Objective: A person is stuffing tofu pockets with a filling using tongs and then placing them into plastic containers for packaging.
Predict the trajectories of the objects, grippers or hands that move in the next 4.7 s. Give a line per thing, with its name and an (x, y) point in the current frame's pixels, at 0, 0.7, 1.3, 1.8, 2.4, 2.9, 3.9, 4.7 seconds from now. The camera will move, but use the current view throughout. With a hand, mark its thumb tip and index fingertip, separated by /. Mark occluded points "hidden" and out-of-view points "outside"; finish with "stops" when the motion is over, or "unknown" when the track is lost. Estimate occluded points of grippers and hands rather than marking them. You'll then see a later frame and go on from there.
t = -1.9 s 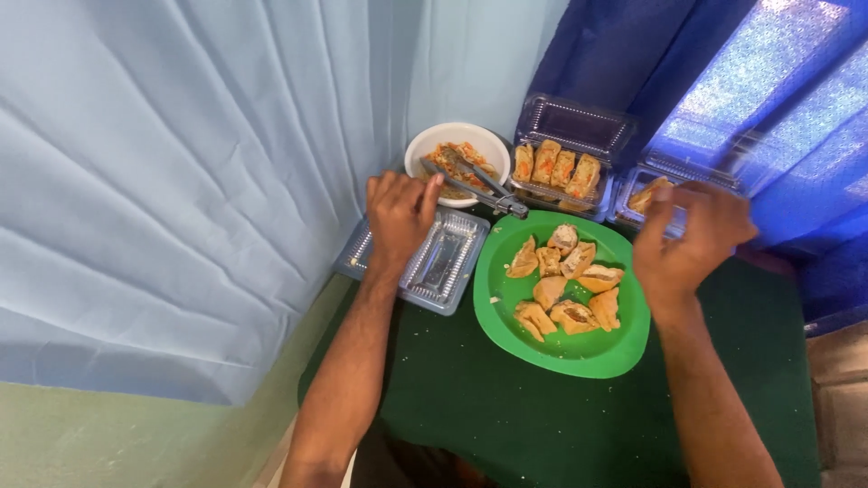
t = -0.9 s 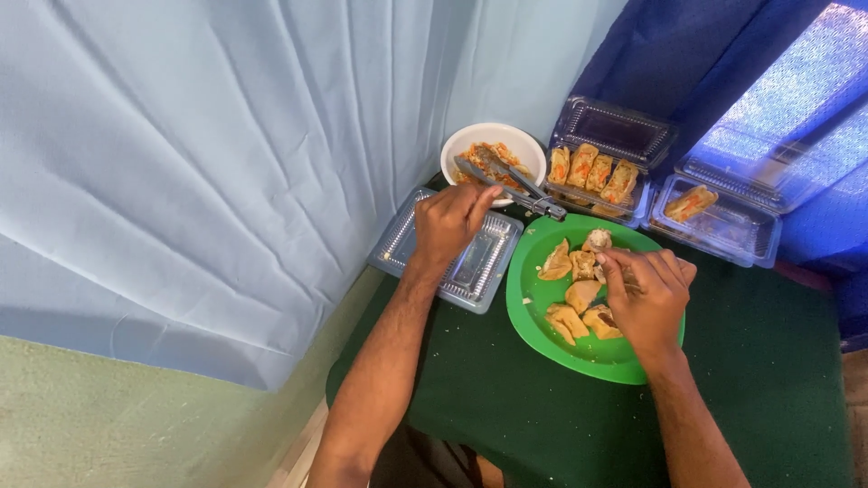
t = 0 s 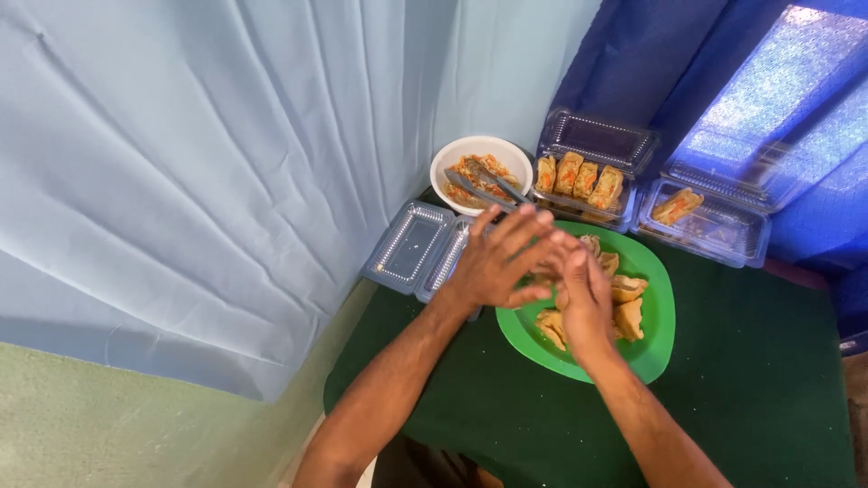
left hand: (555, 296)/(564, 232) (560, 288)/(571, 213) (523, 220)/(531, 184) (518, 219)/(507, 223) (524, 246)/(510, 248) (570, 334)/(594, 257) (530, 256)/(538, 196) (535, 247)/(550, 225)
right hand: (580, 251)/(549, 232) (606, 213)/(517, 189) (542, 234)/(526, 215) (552, 225)/(543, 266) (560, 229)/(545, 236) (569, 231)/(530, 208) (620, 233)/(512, 215) (517, 250)/(522, 241)

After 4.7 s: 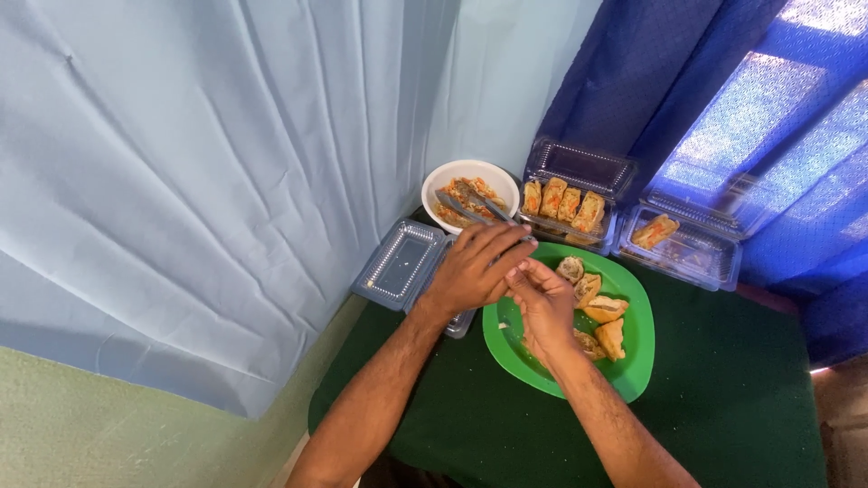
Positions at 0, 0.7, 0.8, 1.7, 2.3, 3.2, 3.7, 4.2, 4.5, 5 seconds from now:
left hand: (522, 266)/(537, 245) (522, 259)/(533, 245) (525, 260)/(530, 246) (525, 270)/(518, 245) (510, 264)/(497, 267) (517, 274)/(503, 274) (521, 274)/(507, 274) (516, 262)/(510, 260) (515, 257)/(496, 263) (505, 245)/(490, 246)
right hand: (505, 268)/(510, 260) (522, 264)/(523, 255) (522, 263)/(523, 256) (523, 263)/(514, 265) (503, 273)/(505, 264) (548, 268)/(530, 267) (526, 271)/(519, 261) (519, 273)/(519, 271) (543, 261)/(535, 280) (569, 259)/(555, 258)

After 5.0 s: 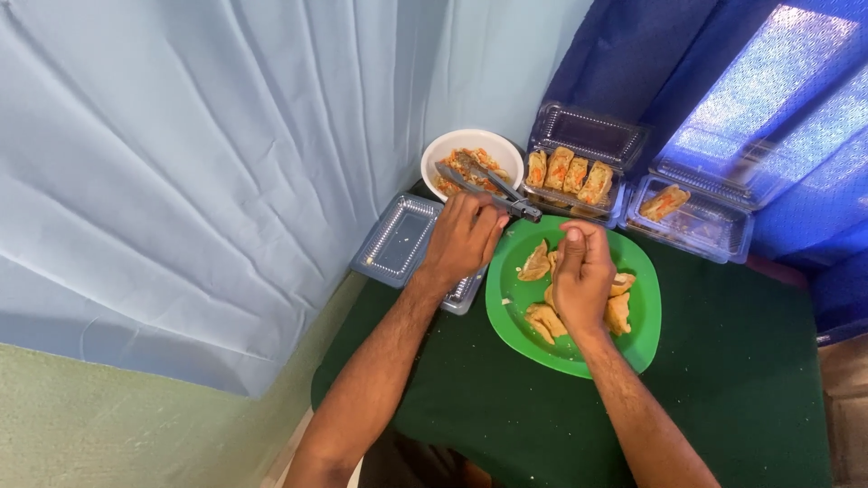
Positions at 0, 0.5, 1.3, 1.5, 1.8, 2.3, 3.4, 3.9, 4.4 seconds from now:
left hand: (508, 218)/(493, 220) (507, 217)/(484, 227) (565, 306)/(583, 225) (552, 281)/(562, 207) (528, 240)/(518, 172) (565, 304)/(590, 240) (497, 213)/(473, 226) (488, 205)/(478, 210) (484, 207)/(493, 210)
right hand: (575, 232)/(561, 232) (543, 234)/(546, 228) (606, 233)/(538, 214) (639, 218)/(536, 203) (645, 230)/(544, 197) (620, 228)/(530, 204) (533, 244)/(536, 236) (594, 238)/(574, 245) (618, 237)/(605, 234)

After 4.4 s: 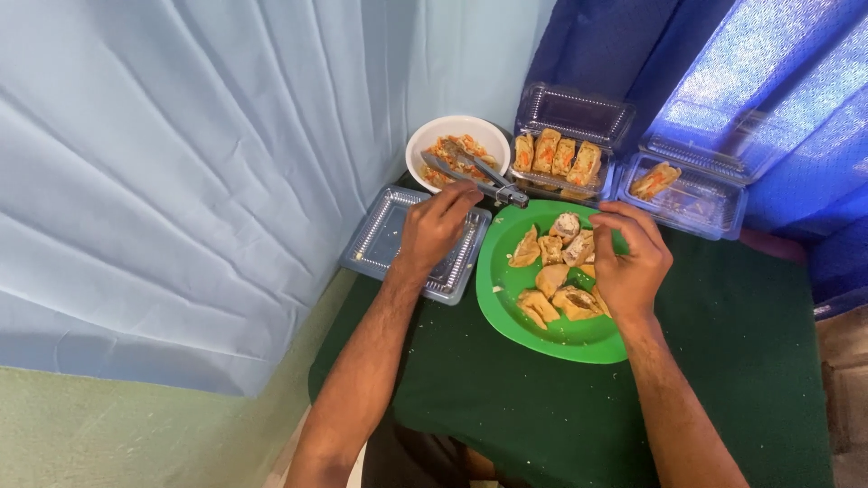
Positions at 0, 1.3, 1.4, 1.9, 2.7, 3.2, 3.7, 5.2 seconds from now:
fried tofu pocket with white cut face: (566, 226) (566, 226) (566, 226) (568, 225) (513, 233) (517, 234) (530, 229) (512, 245)
left hand: (470, 195)/(479, 197) (479, 200)/(485, 192) (478, 200)/(483, 194) (485, 204)/(483, 202) (530, 264)/(520, 201) (532, 258)/(528, 201) (528, 249)/(525, 197) (507, 232)/(500, 233)
right hand: (606, 218)/(592, 215) (611, 228)/(595, 223) (609, 226)/(596, 220) (572, 253)/(569, 240) (537, 252)/(525, 253) (544, 250)/(528, 245) (557, 239)/(552, 226) (539, 274)/(529, 257)

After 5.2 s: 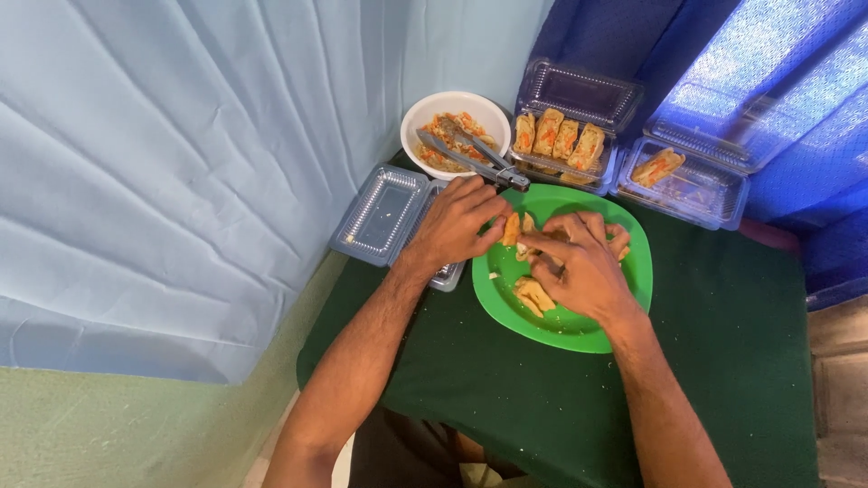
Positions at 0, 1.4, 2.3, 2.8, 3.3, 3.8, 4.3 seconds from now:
fried tofu pocket with white cut face: (511, 230) (511, 252) stops
golden fried tofu pocket: hidden (547, 241) (542, 225) (538, 226) stops
left hand: (507, 217)/(499, 218) (521, 223)/(509, 218) (526, 226)/(527, 210) (521, 222)/(533, 180) (519, 218)/(534, 190) (525, 222)/(534, 194) (520, 220)/(532, 205)
right hand: (537, 261)/(527, 243) (556, 240)/(557, 222) (564, 220)/(556, 227) (559, 220)/(557, 218) (548, 227)/(547, 215) (562, 222)/(555, 210) (556, 222)/(553, 208)

